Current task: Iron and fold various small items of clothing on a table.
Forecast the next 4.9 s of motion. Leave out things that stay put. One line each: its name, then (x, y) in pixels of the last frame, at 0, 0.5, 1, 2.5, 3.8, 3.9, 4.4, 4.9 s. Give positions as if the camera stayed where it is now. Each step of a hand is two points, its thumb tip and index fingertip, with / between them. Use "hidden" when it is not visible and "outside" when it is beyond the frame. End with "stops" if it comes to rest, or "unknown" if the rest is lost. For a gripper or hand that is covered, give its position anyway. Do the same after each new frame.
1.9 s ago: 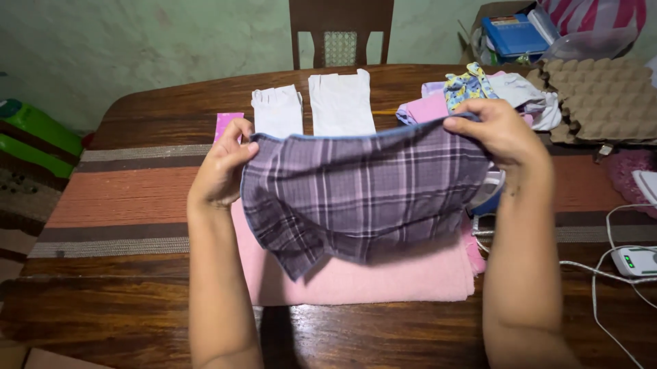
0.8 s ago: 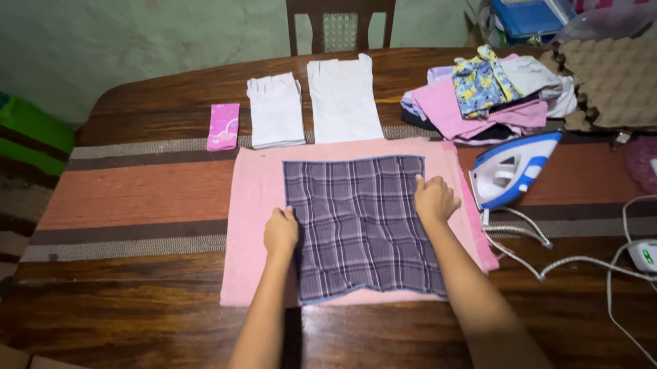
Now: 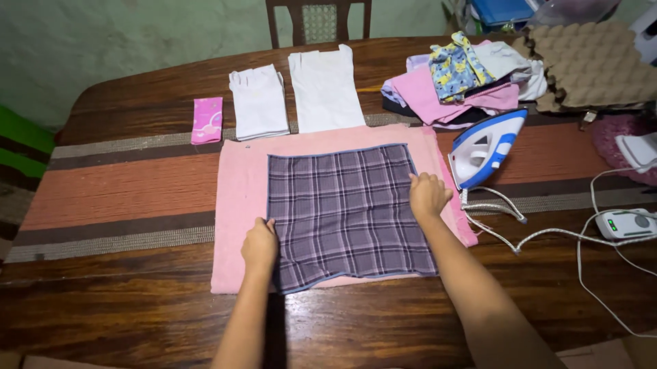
blue and white iron: (485, 150) (485, 150) (528, 146) (329, 197) (292, 168) (302, 175) (369, 165) (362, 172)
left hand: (271, 219)/(265, 229) (358, 190)/(357, 180) (449, 198)/(451, 177) (288, 189)/(275, 171) (266, 197)/(261, 202) (268, 191)/(263, 199) (278, 184)/(271, 187) (272, 184)/(267, 191)
right hand: (412, 175)/(421, 182) (432, 177)/(451, 179) (474, 171)/(505, 174) (327, 182)/(333, 165) (288, 162)/(301, 149) (297, 172)/(309, 158) (370, 157)/(386, 145) (367, 172)/(380, 157)

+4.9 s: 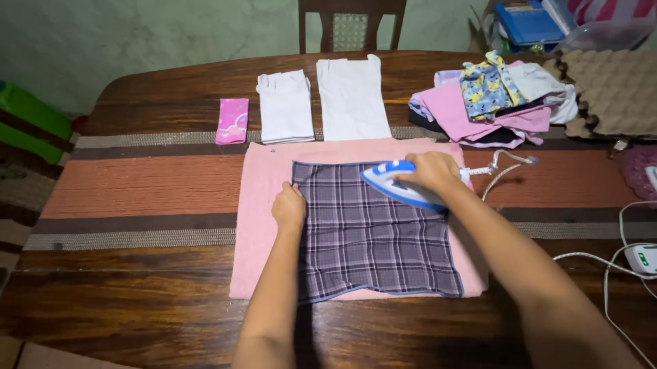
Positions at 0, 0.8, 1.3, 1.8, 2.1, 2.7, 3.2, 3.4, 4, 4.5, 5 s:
blue and white iron: (411, 182) (332, 179) (400, 178) (418, 181) (419, 183) (425, 182) (429, 216) (427, 219) (419, 237) (406, 249) (369, 241)
left hand: (296, 185)/(290, 191) (296, 200)/(290, 208) (294, 203)/(287, 210) (341, 209)/(337, 205) (434, 247)/(440, 243) (451, 246)/(447, 248) (462, 307)/(456, 271) (425, 285)/(431, 268) (333, 231)/(325, 226) (297, 238)/(284, 242) (287, 245)/(284, 255)
right hand: (395, 180)/(409, 166) (315, 181)/(326, 164) (383, 176)/(397, 162) (402, 175)/(419, 164) (409, 172)/(420, 159) (410, 173)/(420, 161) (414, 210)/(426, 199) (412, 214)/(420, 195) (401, 233)/(413, 217) (391, 251)/(398, 228) (352, 245)/(362, 224)

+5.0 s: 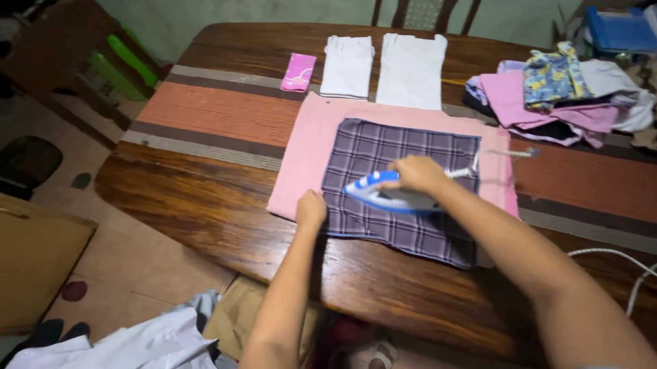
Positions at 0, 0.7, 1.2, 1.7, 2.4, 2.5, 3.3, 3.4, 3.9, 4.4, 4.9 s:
purple plaid handkerchief: (398, 187) (398, 183) (394, 193) (399, 199) stops
blue and white iron: (393, 193) (368, 192) (401, 179) (479, 200) (498, 212) (495, 206) (509, 197) (507, 197) (476, 181) (493, 189) (566, 176)
left hand: (321, 187)/(315, 197) (315, 189)/(313, 199) (328, 179)/(317, 187) (334, 174)/(323, 177) (332, 169)/(325, 175) (331, 169)/(324, 175) (342, 161)/(332, 167) (340, 161)/(331, 166) (345, 151)/(334, 162) (345, 148)/(350, 133) (350, 147)/(350, 130)
right hand: (378, 190)/(391, 178) (347, 188)/(361, 181) (384, 160)/(406, 158) (473, 171)/(495, 176) (496, 183)/(517, 190) (493, 177)/(513, 186) (502, 173)/(522, 177) (501, 176)/(520, 182) (468, 160)/(485, 161) (492, 159)/(512, 164) (576, 180)/(581, 189)

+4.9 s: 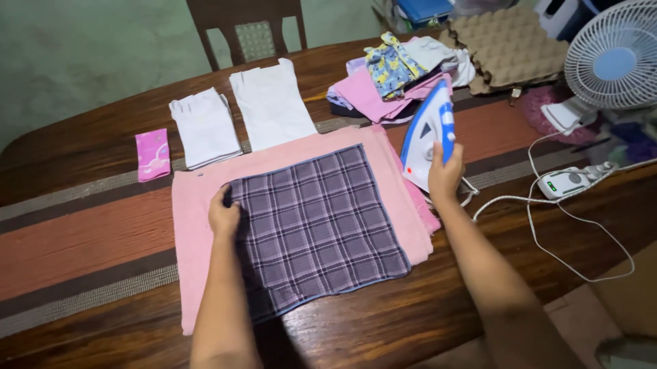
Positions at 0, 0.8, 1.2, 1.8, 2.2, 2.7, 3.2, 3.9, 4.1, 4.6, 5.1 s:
purple plaid handkerchief: (312, 228) (308, 223) (311, 226) (306, 189) (302, 192) (297, 193) (294, 199) (289, 198) (289, 197) (289, 199) (286, 202)
blue and white iron: (429, 135) (428, 142) (433, 144) (433, 144) (433, 144) (428, 141) (419, 129) (337, 189) (347, 214) (345, 232) (295, 254)
left hand: (236, 202)/(227, 185) (231, 202)/(225, 187) (224, 210)/(227, 195) (217, 186)/(213, 160) (229, 206)/(216, 199) (231, 231)/(224, 239) (224, 243)/(220, 250) (224, 248)/(222, 258) (223, 249)/(222, 259) (223, 249)/(220, 259) (218, 255)/(217, 263)
right hand: (437, 143)/(444, 147) (420, 162)/(449, 155) (352, 156)/(361, 142) (349, 123)/(351, 117) (365, 162)/(371, 151) (413, 170)/(443, 170) (414, 158)/(433, 149) (321, 190)/(337, 175) (336, 221)/(349, 204) (331, 242)/(346, 220) (278, 267)/(290, 241)

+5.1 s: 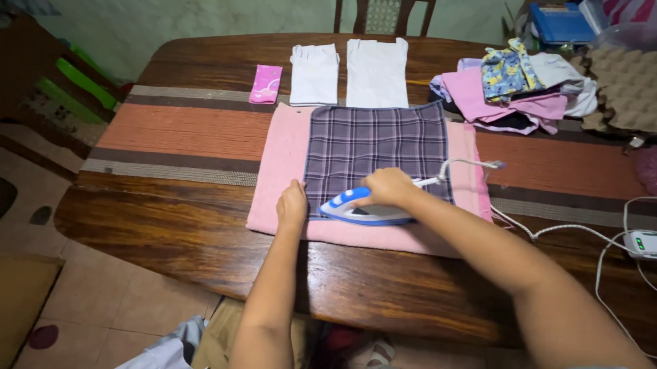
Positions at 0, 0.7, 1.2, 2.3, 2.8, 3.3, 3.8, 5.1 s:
purple plaid handkerchief: (377, 162) (382, 156) (383, 161) (383, 161) (383, 161) (383, 161) (383, 161) (385, 68)
blue and white iron: (368, 207) (350, 203) (347, 167) (546, 139) (548, 140) (543, 143) (521, 122) (521, 122)
left hand: (303, 182)/(298, 189) (315, 159)/(304, 158) (283, 155)/(281, 158) (448, 142)/(444, 143) (461, 159)/(456, 160) (474, 165)/(468, 165) (361, 131)/(358, 125) (306, 26)/(310, 27)
right hand: (354, 208)/(369, 193) (336, 206)/(352, 190) (332, 165)/(351, 154) (541, 156)/(550, 158) (526, 162)/(544, 160) (514, 165)/(536, 165) (459, 131)/(464, 128) (480, 35)/(481, 30)

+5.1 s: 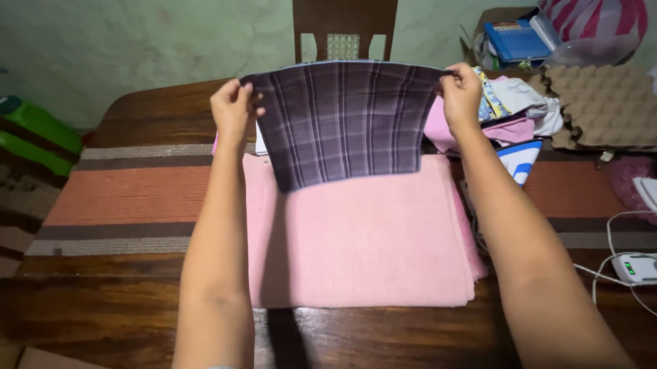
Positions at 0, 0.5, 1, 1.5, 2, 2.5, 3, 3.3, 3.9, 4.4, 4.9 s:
purple plaid handkerchief: (345, 121) (339, 130) (343, 195) (346, 203) (342, 209) (341, 207) (337, 204) (337, 204) (333, 206) stops
blue and white iron: (508, 169) (508, 169) (508, 169) (508, 169) (497, 174) (424, 198) (377, 262) (375, 235) (353, 272) (275, 279) (286, 217)
left hand: (250, 85)/(254, 86) (238, 139)/(244, 128) (270, 252)/(274, 244) (287, 237)/(291, 239) (412, 299)/(411, 260) (278, 226)/(255, 225) (268, 238)/(258, 245) (267, 238)/(260, 247) (260, 241)/(256, 249) (210, 248)/(216, 252) (264, 243)/(247, 244)
right hand: (444, 76)/(443, 71) (448, 120)/(454, 131) (429, 238)/(426, 231) (473, 214)/(476, 211) (485, 186)/(506, 184) (422, 172)/(431, 160) (366, 245)/(385, 231) (362, 220)/(382, 208) (349, 257)/(363, 236) (270, 267)/(285, 243) (282, 208)/(299, 190)

